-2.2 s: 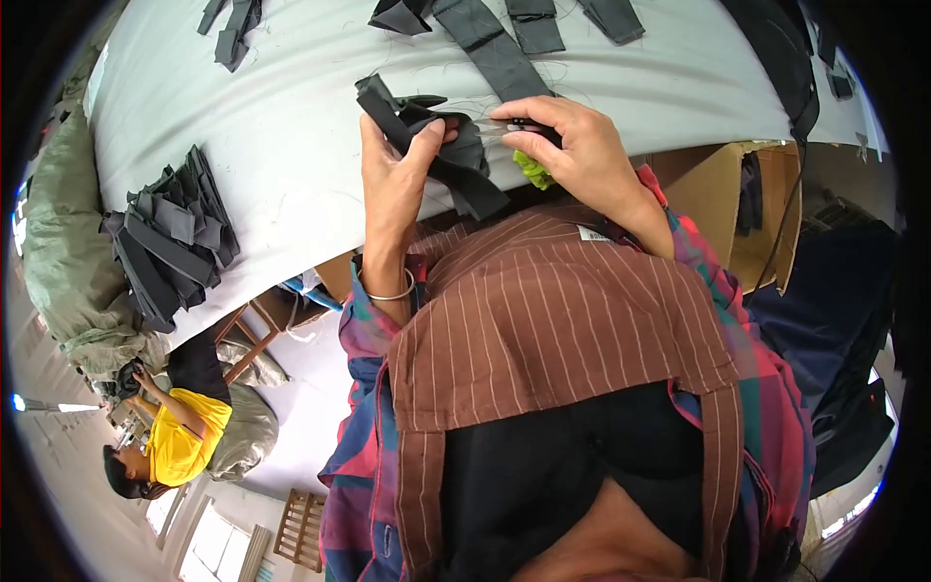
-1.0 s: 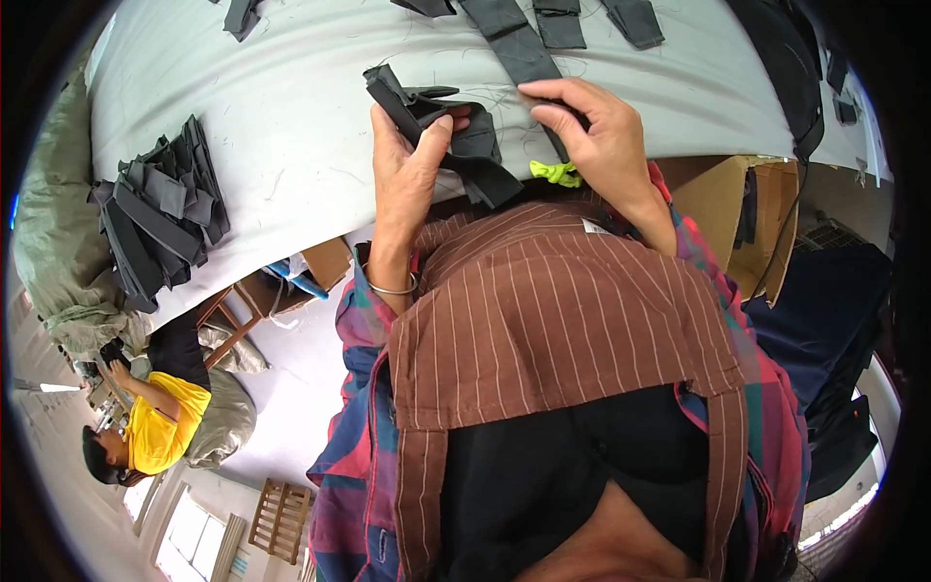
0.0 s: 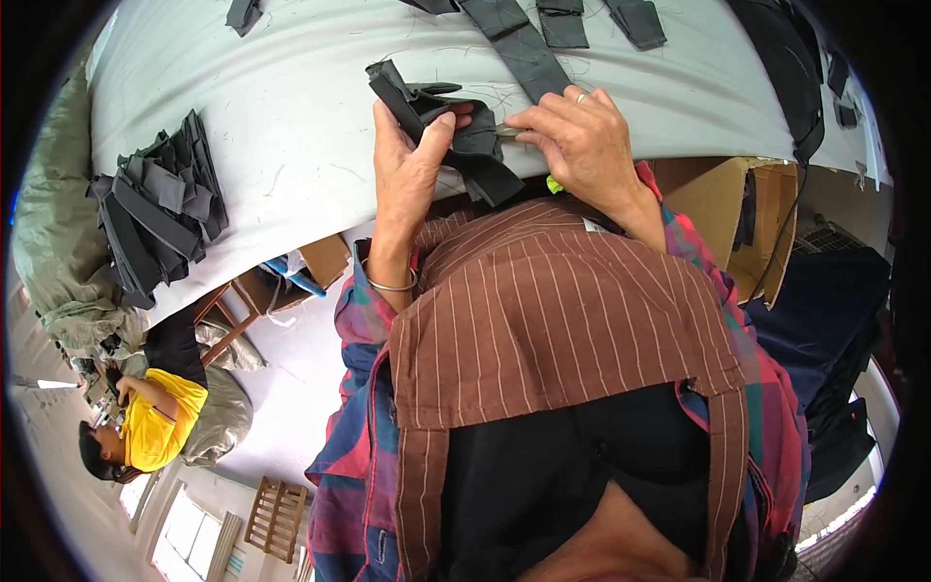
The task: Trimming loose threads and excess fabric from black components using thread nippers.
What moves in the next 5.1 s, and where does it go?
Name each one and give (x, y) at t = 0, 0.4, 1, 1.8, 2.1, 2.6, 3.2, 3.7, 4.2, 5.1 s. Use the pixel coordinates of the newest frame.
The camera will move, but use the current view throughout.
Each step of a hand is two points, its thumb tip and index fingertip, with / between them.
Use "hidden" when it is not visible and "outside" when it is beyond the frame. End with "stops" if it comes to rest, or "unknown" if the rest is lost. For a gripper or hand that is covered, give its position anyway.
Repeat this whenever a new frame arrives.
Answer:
black thread nippers with neon-green ribbon: (515, 132) (504, 130) (498, 128) (495, 133) (520, 99) (564, 92) (552, 82) (522, 107) (477, 62) (491, 95)
black sewn fabric strap: (442, 131) (442, 134) (443, 133) (446, 137) (426, 136) (164, 172) (203, 171) stops
black sewn fabric strap: (521, 48) (521, 48) (521, 48) (521, 48) (521, 48) (521, 48) (488, 26) (459, 96) (409, 146) (454, 165)
left hand: (450, 110)/(427, 95) (447, 113)/(427, 96) (448, 114)/(429, 95) (449, 115)/(431, 97) (423, 125)/(412, 98) (154, 152)/(124, 144) (178, 129)/(172, 115) (447, 82)/(457, 56) (363, 121)/(419, 93) (439, 125)/(449, 116)
right hand: (533, 133)/(521, 125) (518, 132)/(511, 122) (508, 132)/(504, 125) (504, 134)/(497, 127) (510, 112)/(498, 95) (558, 95)/(550, 77) (540, 96)/(535, 53) (498, 123)/(480, 100) (475, 76)/(471, 52) (457, 113)/(444, 76)

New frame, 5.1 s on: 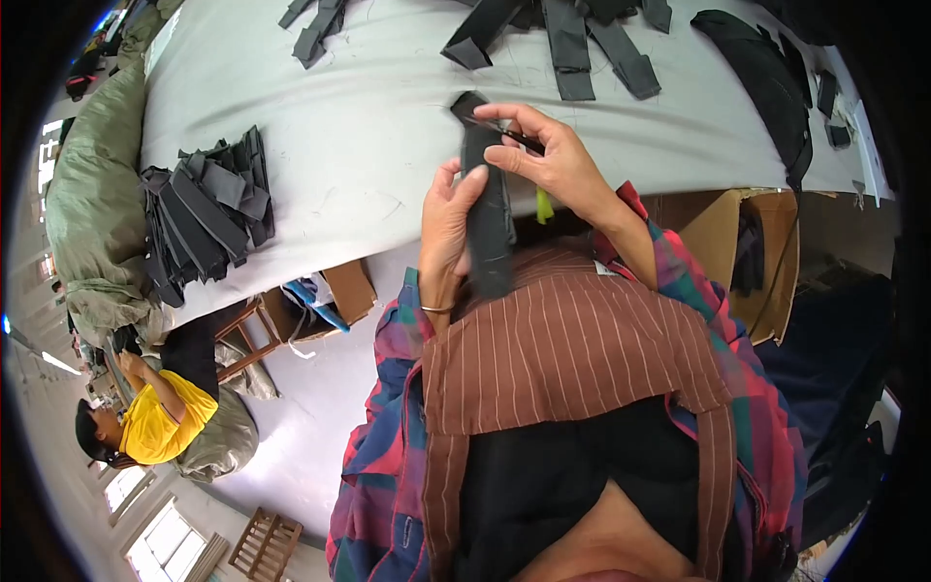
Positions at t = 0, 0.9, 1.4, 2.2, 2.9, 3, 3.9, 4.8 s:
black thread nippers with neon-green ribbon: (518, 140) (527, 153) (500, 165) (539, 159) (517, 215) (549, 161) (523, 157) (518, 115)
black sewn fabric strap: (486, 196) (476, 203) (460, 203) (465, 205) (469, 209) (473, 220) (416, 111) (428, 121)
left hand: (474, 165)/(482, 160) (457, 181)/(454, 174) (442, 186)/(429, 176) (451, 195)/(434, 184) (455, 193)/(441, 184) (465, 200)/(452, 187) (449, 143)/(455, 131) (440, 155)/(462, 128)
right hand: (490, 153)/(481, 123) (512, 158)/(510, 144) (492, 173)/(490, 157) (534, 161)/(525, 153) (516, 216)/(512, 202) (518, 186)/(511, 167) (495, 163)/(489, 151) (505, 124)/(497, 105)

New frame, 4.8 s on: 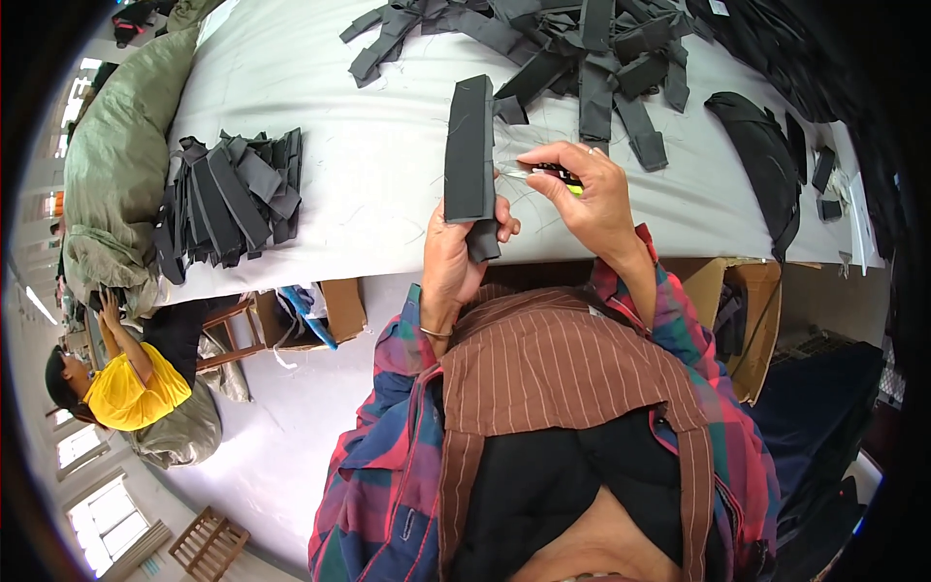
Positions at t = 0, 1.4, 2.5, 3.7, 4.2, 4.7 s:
black thread nippers with neon-green ribbon: (544, 172) (519, 222) (534, 206) (545, 189) (533, 208) (518, 249)
black sewn fabric strap: (471, 163) (492, 182) (486, 227) (406, 159) (450, 207) (459, 208)
left hand: (473, 194)/(494, 175) (498, 210)/(504, 203) (481, 214)/(487, 199) (404, 191)/(402, 175) (479, 226)/(475, 202) (469, 216)/(479, 199)
right hand: (532, 178)/(528, 160) (514, 231)/(512, 213) (526, 211)/(531, 202) (531, 195)/(533, 179) (517, 225)/(517, 195) (524, 250)/(504, 235)

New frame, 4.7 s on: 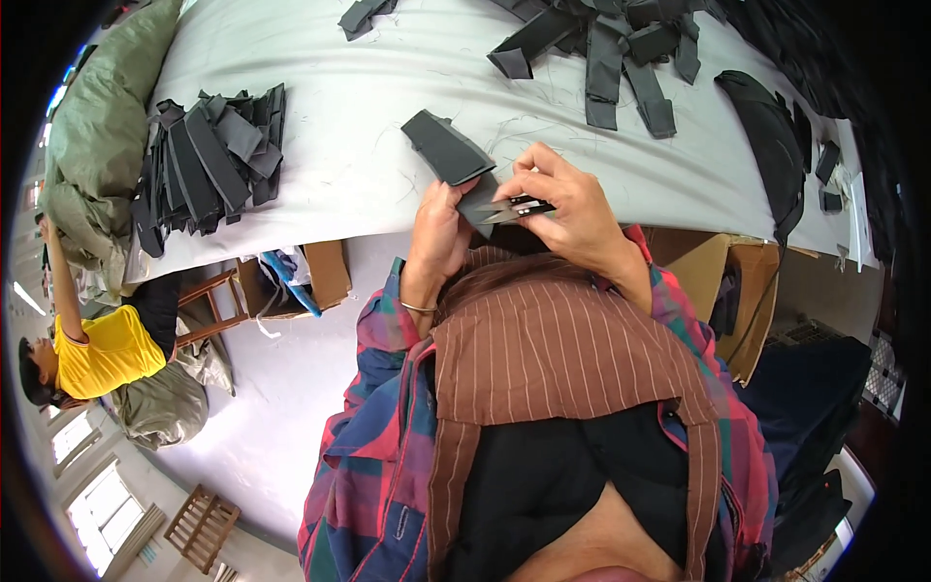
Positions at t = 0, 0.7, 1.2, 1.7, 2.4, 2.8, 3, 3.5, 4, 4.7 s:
black thread nippers with neon-green ribbon: (519, 208) (537, 179) (543, 190) (537, 211) (526, 225) (521, 228) (528, 214) (543, 141) (536, 135) (532, 134)
black sewn fabric strap: (455, 163) (454, 150) (446, 156) (460, 161) (465, 164) (465, 166) (475, 164) (498, 204) stops
left hand: (467, 172)/(477, 155) (492, 180)/(481, 146) (472, 178)/(473, 147) (479, 200)/(482, 161) (490, 207)/(493, 165) (490, 208)/(494, 167) (494, 198)/(502, 173) (490, 154)/(517, 137) (461, 146)/(498, 137) (484, 158)/(500, 142)
right hand: (525, 210)/(505, 192) (515, 182)/(519, 185) (534, 201)/(535, 183) (538, 220)/(540, 206) (527, 237)/(533, 218) (524, 240)/(529, 222) (525, 224)/(524, 206) (533, 157)/(522, 152) (530, 144)/(532, 127) (533, 142)/(533, 124)

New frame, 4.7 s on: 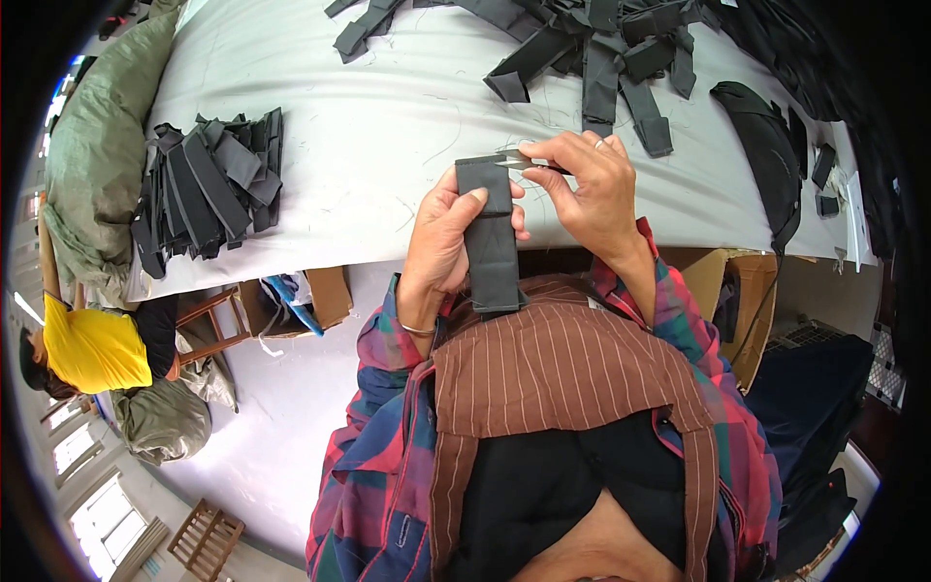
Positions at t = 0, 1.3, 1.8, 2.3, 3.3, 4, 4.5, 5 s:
black thread nippers with neon-green ribbon: (529, 162) (509, 173) (505, 171) (542, 155) (483, 167) (480, 161) (509, 182) (495, 183)
black sewn fabric strap: (490, 233) (490, 238) (491, 239) (477, 241) (475, 240) (474, 238) (468, 221) (463, 229)
left hand: (482, 188)/(497, 170) (483, 205)/(494, 160) (483, 203)/(496, 163) (474, 246)/(463, 162) (480, 218)/(473, 169) (484, 210)/(470, 160) (423, 167)/(431, 133) (401, 163)/(439, 140)
right hand: (531, 170)/(531, 151) (514, 177)/(513, 166) (507, 174)/(507, 165) (526, 163)/(528, 147) (492, 171)/(488, 162) (493, 166)/(491, 160) (505, 189)/(507, 172) (488, 189)/(484, 171)

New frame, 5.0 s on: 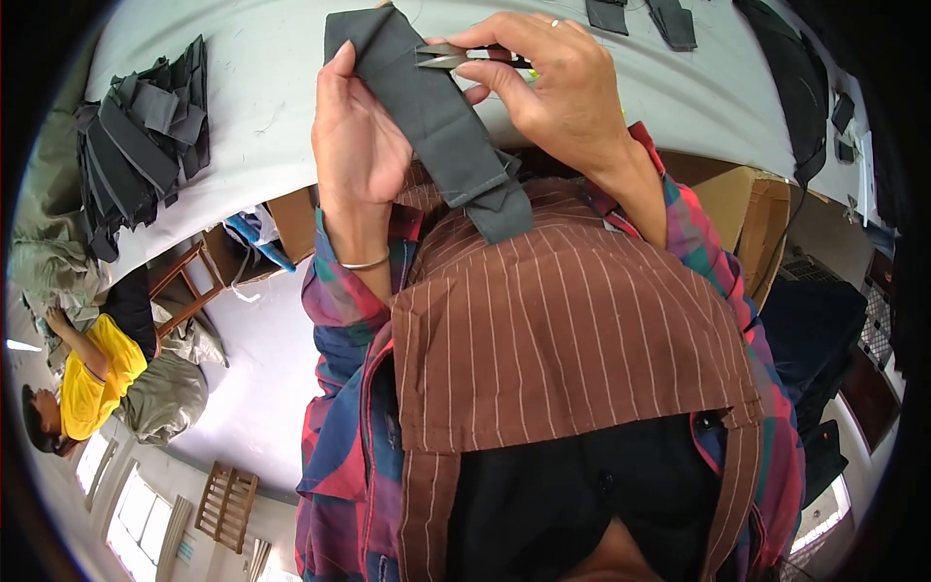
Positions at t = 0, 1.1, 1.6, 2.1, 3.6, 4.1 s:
black thread nippers with neon-green ribbon: (473, 57) (481, 58) (485, 77) (485, 90) (400, 152) (435, 134)
black sewn fabric strap: (432, 122) (439, 125) (439, 139) (436, 170) (390, 197) (417, 179)
left hand: (338, 48)/(392, 16) (347, 54)/(407, 19) (342, 63)/(399, 35) (347, 97)/(405, 58) (352, 144)/(376, 141) (381, 129)/(388, 140)
right hand: (462, 67)/(456, 42) (478, 70)/(483, 52) (473, 91)/(480, 71) (470, 102)/(475, 86) (405, 168)/(425, 145) (436, 146)/(459, 130)

